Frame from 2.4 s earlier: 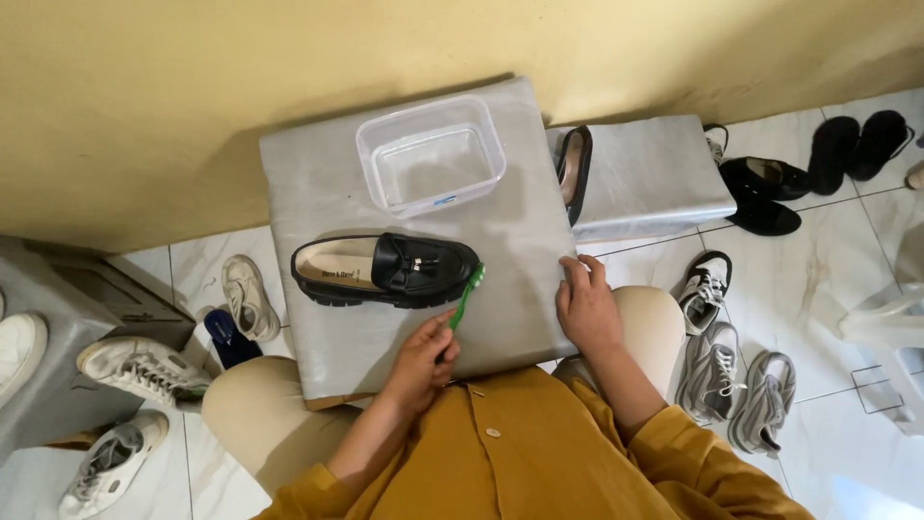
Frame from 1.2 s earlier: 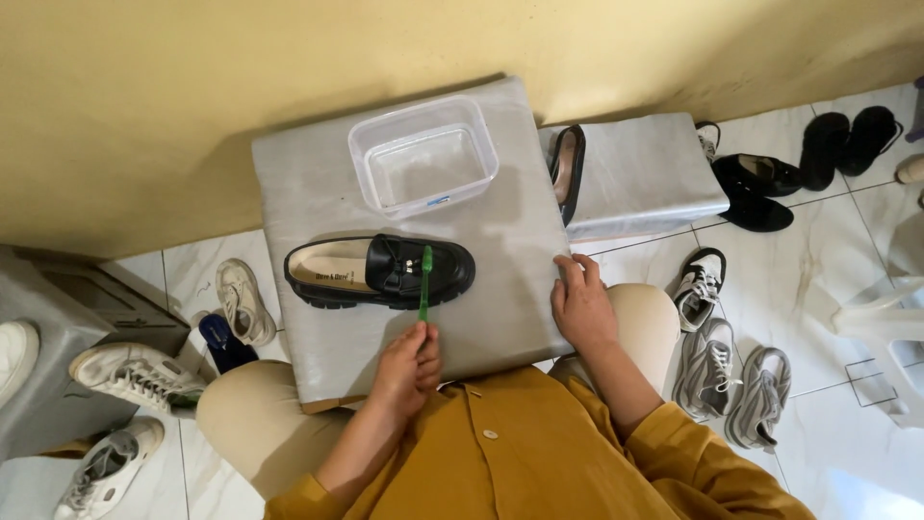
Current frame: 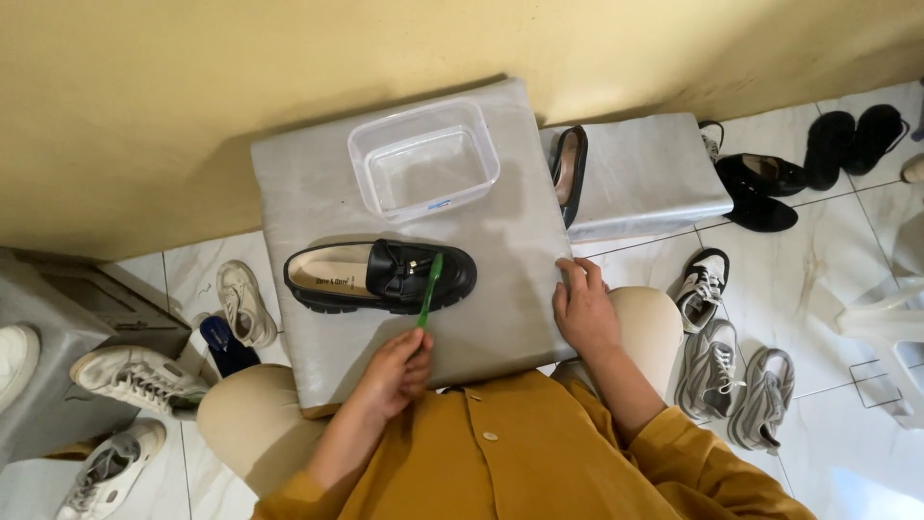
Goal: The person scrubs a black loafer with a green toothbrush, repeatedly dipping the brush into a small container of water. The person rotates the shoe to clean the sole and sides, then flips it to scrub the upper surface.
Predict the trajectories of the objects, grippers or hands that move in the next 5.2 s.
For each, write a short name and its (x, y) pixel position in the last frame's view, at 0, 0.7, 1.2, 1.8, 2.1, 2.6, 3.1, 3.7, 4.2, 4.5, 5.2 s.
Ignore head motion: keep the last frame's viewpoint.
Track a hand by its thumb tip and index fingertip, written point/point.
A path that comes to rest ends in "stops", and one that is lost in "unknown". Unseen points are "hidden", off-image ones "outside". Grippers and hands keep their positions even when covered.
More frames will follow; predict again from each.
green toothbrush: (429, 292) (465, 294) (464, 310) (441, 345) (364, 352) (202, 341) (272, 316) (293, 308) (269, 305) (346, 307) (287, 309)
black tasseled loafer: (380, 276) (380, 276) (380, 276) (380, 276) (380, 276) (380, 276) (380, 276) (377, 277) (377, 277) (388, 297) (388, 297)
left hand: (420, 328)/(429, 345) (456, 327)/(463, 345) (456, 344)/(464, 362) (425, 379)/(429, 396) (338, 385)/(350, 401) (217, 377)/(235, 372) (274, 344)/(299, 360) (292, 341)/(314, 363) (273, 341)/(299, 360) (331, 350)/(348, 367) (282, 343)/(304, 354)
right hand: (561, 288)/(560, 265) (561, 287)/(563, 265) (561, 289)/(561, 266) (562, 289)/(562, 264) (562, 285)/(562, 261) (557, 283)/(556, 262) (559, 283)/(561, 263) (430, 327)/(429, 243) (433, 311)/(411, 306) (466, 316)/(468, 285) (519, 288)/(530, 256)

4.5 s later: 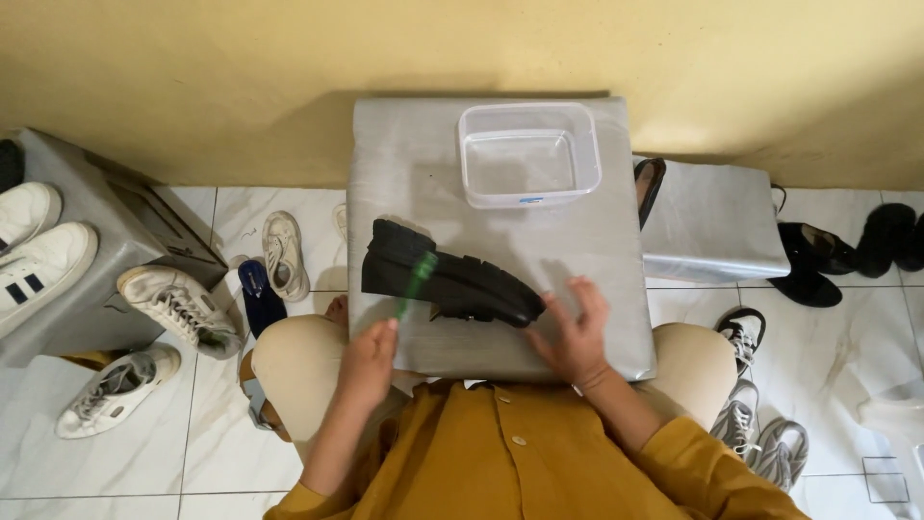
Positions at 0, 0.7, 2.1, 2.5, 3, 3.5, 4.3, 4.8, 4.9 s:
green toothbrush: (413, 286) (358, 274) (501, 157) (489, 135) (460, 199) (373, 268) (360, 272) (370, 273) (368, 276)
left hand: (392, 325)/(400, 346) (349, 307)/(362, 323) (472, 170)/(480, 161) (459, 169)/(460, 139) (440, 235)/(441, 215) (355, 309)/(356, 300) (352, 309)/(345, 298) (361, 308)/(357, 301) (358, 312)/(354, 305)
right hand: (528, 322)/(544, 293) (582, 307)/(601, 278) stops

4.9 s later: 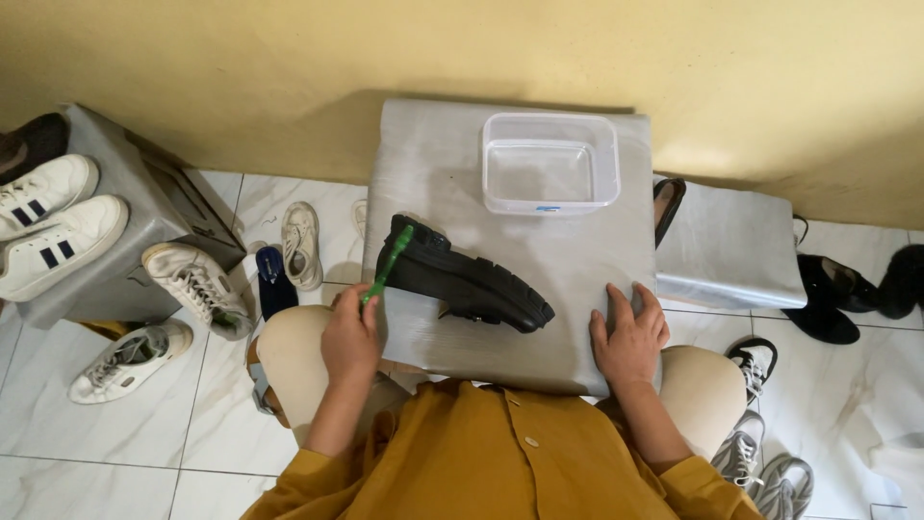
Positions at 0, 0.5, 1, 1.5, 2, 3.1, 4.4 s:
green toothbrush: (387, 264) (379, 253) (364, 269) (386, 295) (391, 308) (361, 305) (436, 307)
left hand: (374, 298)/(371, 291) (372, 283)/(365, 275) (355, 307)/(349, 295) (372, 328)/(363, 319) (375, 338)/(369, 331) (345, 340)/(343, 340) (416, 340)/(409, 370)

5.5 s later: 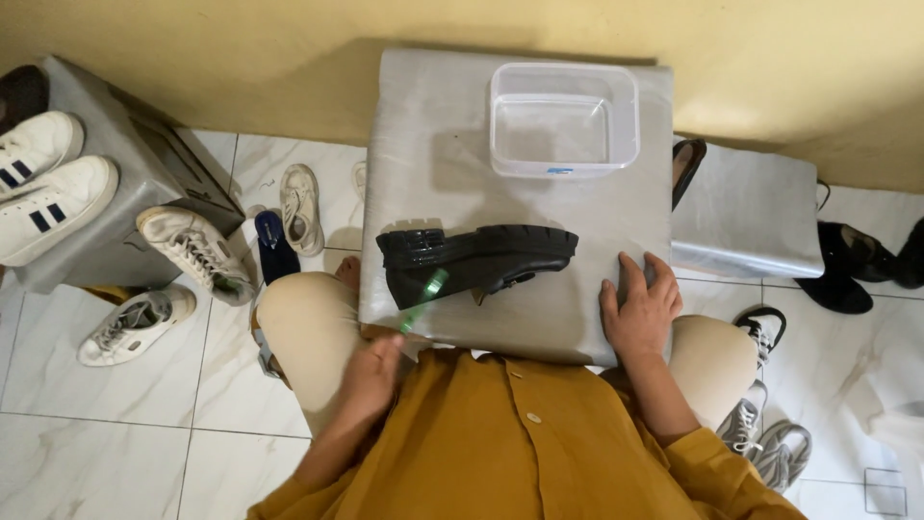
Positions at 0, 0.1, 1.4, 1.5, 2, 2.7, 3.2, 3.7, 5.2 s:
green toothbrush: (420, 303) (440, 317) (417, 245) (431, 264) (378, 234) (429, 257) (411, 248) (432, 256) (453, 276)
left hand: (396, 344)/(404, 364) (409, 349)/(413, 367) (391, 302)/(399, 257) (400, 320)/(413, 279) (370, 287)/(367, 252) (407, 299)/(415, 272) (388, 305)/(397, 265) (403, 309)/(417, 273) (413, 326)/(430, 294)

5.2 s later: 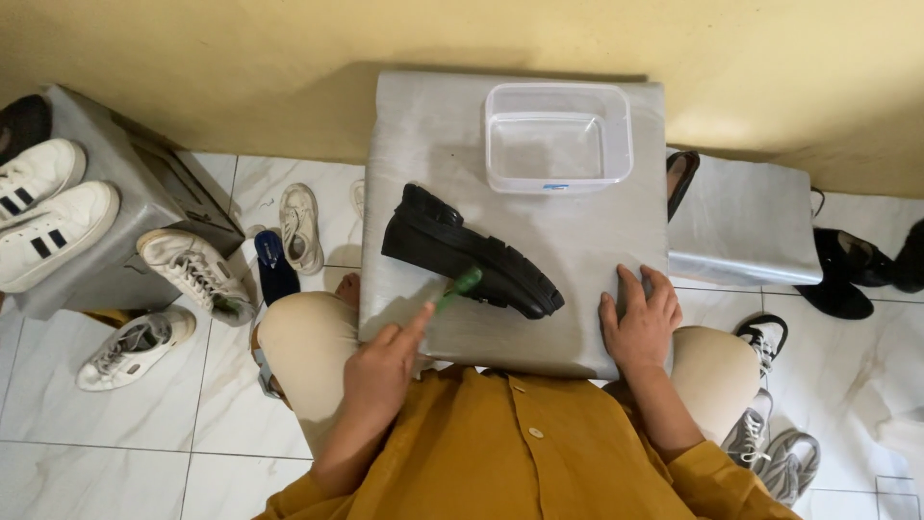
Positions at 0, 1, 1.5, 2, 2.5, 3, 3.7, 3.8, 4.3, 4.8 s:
green toothbrush: (453, 290) (444, 262) (420, 236) (439, 261) (468, 274) (363, 251) (382, 241) (414, 247) (389, 241) (390, 237)
left hand: (414, 341)/(431, 309) (381, 282)/(424, 266) (389, 287)/(406, 250) (415, 326)/(443, 296) (432, 335)/(457, 335) (356, 319)/(376, 299) (363, 293)/(370, 255) (386, 299)/(400, 260) (369, 295)/(376, 258) (366, 293)/(375, 255)

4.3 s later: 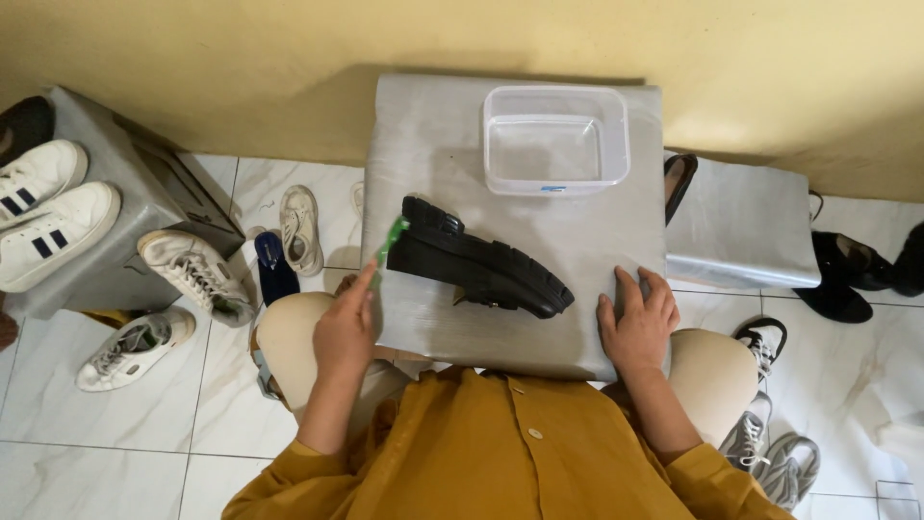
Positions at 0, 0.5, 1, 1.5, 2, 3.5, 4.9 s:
green toothbrush: (387, 246) (388, 241) (411, 250) (440, 260) (414, 250) (377, 241) (366, 212)
left hand: (366, 299)/(374, 263) (364, 297)/(373, 260) (380, 306)/(398, 267) (405, 310)/(422, 276) (386, 303)/(399, 265) (354, 292)/(361, 260) (354, 255)/(360, 222)

